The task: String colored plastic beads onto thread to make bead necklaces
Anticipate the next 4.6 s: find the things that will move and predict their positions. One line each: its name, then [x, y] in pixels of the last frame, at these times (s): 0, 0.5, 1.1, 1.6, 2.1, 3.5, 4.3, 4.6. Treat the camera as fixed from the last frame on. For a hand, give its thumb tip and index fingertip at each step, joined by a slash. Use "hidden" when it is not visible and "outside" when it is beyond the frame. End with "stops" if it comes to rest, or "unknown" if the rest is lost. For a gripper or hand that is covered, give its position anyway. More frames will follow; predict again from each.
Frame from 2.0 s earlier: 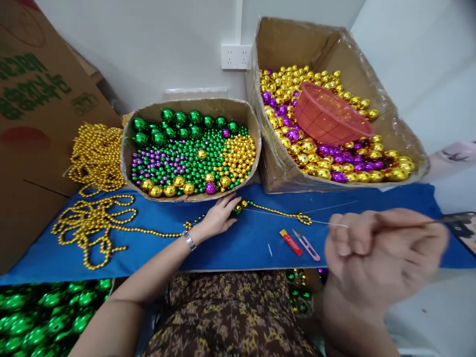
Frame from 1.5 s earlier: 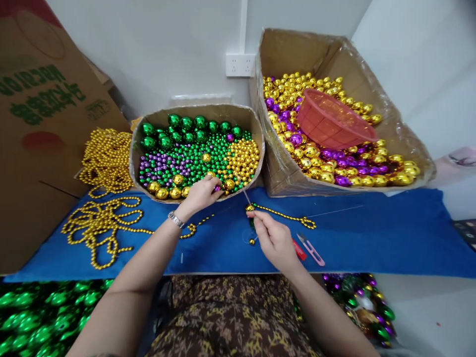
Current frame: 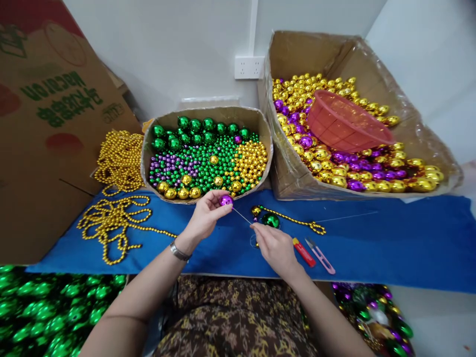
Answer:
long beading needle with thread: [242, 216] [243, 218] [244, 219] [245, 220] [242, 207] [247, 206] [234, 207] [240, 210]
large purple bead: [226, 201] [225, 202] [226, 204] [228, 207] [248, 216] [250, 212] [243, 218] [245, 216]
small green bead: hidden hidden hidden hidden hidden [244, 202] [236, 209] [237, 207]
large gold bead: [219, 181] [219, 181] [219, 181] [219, 181] [219, 181] hidden [221, 186] [229, 196]
left hand: [232, 205]/[228, 194] [231, 201]/[226, 195] [234, 211]/[226, 196] [233, 217]/[229, 198] [204, 174]/[208, 170] [226, 186]/[230, 178] [220, 183]/[219, 180] [228, 198]/[225, 188]

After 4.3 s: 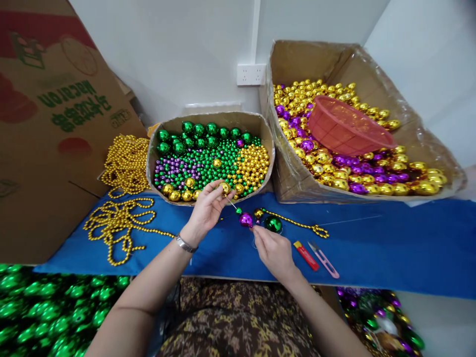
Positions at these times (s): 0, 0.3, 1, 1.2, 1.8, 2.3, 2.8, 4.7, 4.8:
large purple bead: [246, 220] [248, 218] [249, 221] [247, 221] [252, 219] [248, 221] [247, 220] [235, 219] [235, 219]
large gold bead: [225, 188] [232, 198] [227, 201] [230, 203] [240, 202] [232, 201] [230, 204] hidden hidden
small purple bead: hidden hidden hidden hidden hidden [217, 186] [222, 195] hidden hidden
left hand: [224, 186]/[222, 182] [231, 200]/[228, 190] [231, 206]/[225, 195] [234, 210]/[228, 196] [199, 177]/[200, 179] [217, 184]/[220, 183] [223, 193]/[224, 190] [251, 240]/[256, 239] [251, 241]/[252, 237]

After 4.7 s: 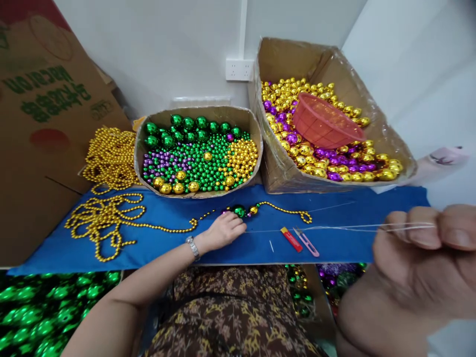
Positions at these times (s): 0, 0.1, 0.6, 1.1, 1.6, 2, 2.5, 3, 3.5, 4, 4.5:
long beading needle with thread: hidden hidden [461, 200] [384, 163] [306, 179] [403, 196] [289, 174] [266, 175] [244, 188] [233, 195] [232, 201]
partly strung gold bead necklace: [283, 210] [283, 210] [283, 209] [282, 207] [270, 201] [281, 208] stops
large purple bead: [226, 210] [226, 210] [221, 202] [223, 203] [223, 201] stops
extra-large green bead: hidden hidden hidden hidden hidden hidden hidden hidden [205, 131] [209, 166] [205, 171]
left hand: [242, 227]/[246, 226] [242, 228]/[243, 226] [232, 224]/[236, 220] [223, 212]/[223, 212] [229, 215]/[229, 211] [230, 223]/[230, 224] [227, 171]/[228, 172] [214, 137]/[209, 137] [213, 130]/[211, 128] [198, 154]/[211, 159] [195, 160]/[208, 161]

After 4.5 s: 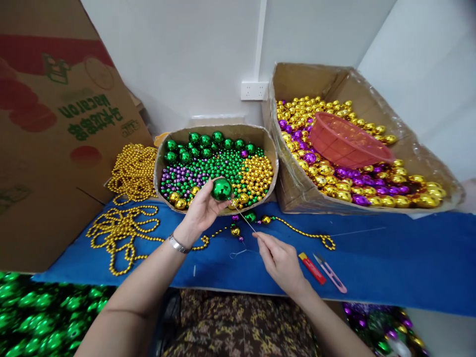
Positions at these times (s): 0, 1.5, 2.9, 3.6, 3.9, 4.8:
long beading needle with thread: [247, 222] [247, 234] [249, 220] [246, 220] [246, 220] [266, 228]
extra-large green bead: [221, 189] [234, 220] [254, 225] [251, 225] [251, 226] [266, 245]
small purple bead: hidden hidden hidden [231, 199] [233, 203] [261, 221]
left hand: [212, 178]/[224, 180] [234, 225]/[234, 205] [223, 176]/[226, 176] [231, 196]/[233, 195] [235, 204]/[235, 199] [258, 230]/[262, 220]
right hand: [260, 242]/[251, 233] [259, 245]/[251, 242] [265, 239]/[257, 237] [263, 242]/[256, 240] [263, 243]/[256, 241] [269, 239]/[260, 235]

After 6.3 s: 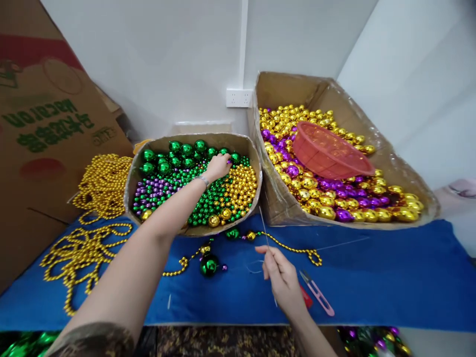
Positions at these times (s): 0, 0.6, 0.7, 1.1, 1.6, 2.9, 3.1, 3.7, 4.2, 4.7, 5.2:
long beading needle with thread: [264, 227] [252, 233] [251, 237] [237, 252] [234, 257] [235, 260] [234, 262] [220, 272] [230, 263] [233, 267] [233, 269]
large purple bead: [229, 162] [223, 187] [219, 198] [209, 233] [208, 237] [218, 246] [216, 248] [222, 284] [202, 254] [207, 265] [209, 263]
left hand: [230, 165]/[230, 161] [226, 191]/[227, 183] [223, 202]/[224, 192] [208, 228]/[212, 219] [206, 231]/[210, 220] [216, 241]/[219, 234] [214, 242]/[218, 233] [220, 279]/[221, 261] [210, 259]/[205, 239] [215, 272]/[216, 247] [221, 269]/[212, 248]
right hand: [267, 253]/[256, 251] [262, 260]/[252, 254] [259, 263]/[250, 259] [253, 280]/[246, 275] [252, 283]/[245, 279] [248, 281]/[241, 276] [246, 281]/[238, 275] [241, 291]/[232, 285] [254, 286]/[245, 277] [257, 283]/[248, 275] [248, 285]/[240, 279]

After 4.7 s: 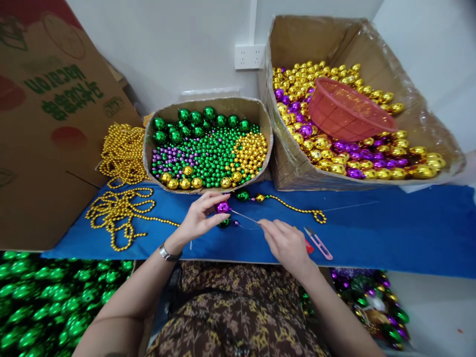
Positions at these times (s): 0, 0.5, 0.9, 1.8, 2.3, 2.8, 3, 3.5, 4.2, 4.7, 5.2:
long beading needle with thread: [244, 216] [244, 218] [244, 220] [246, 202] [243, 204] [247, 195] [248, 194] [245, 196] [242, 199] [247, 205] [247, 208]
large purple bead: [222, 207] [224, 207] [227, 209] [254, 210] [251, 212] [256, 208] [257, 207] [256, 209] [252, 210] stops
small green bead: hidden hidden hidden hidden [225, 184] [244, 194] [251, 197] [248, 200] [245, 201] [244, 203] [244, 205]
large gold bead: [237, 178] [237, 178] [237, 178] [237, 178] [237, 178] [237, 178] [235, 174] [227, 171] [223, 182] [234, 194] [232, 195]
left hand: [229, 217]/[229, 197] [234, 213]/[226, 199] [237, 217]/[231, 200] [226, 166]/[228, 167] [225, 181]/[229, 181] [232, 181]/[236, 178] [240, 177]/[240, 169] [224, 170]/[227, 164] [220, 177]/[229, 176] [232, 192]/[238, 185] [231, 197]/[233, 186]

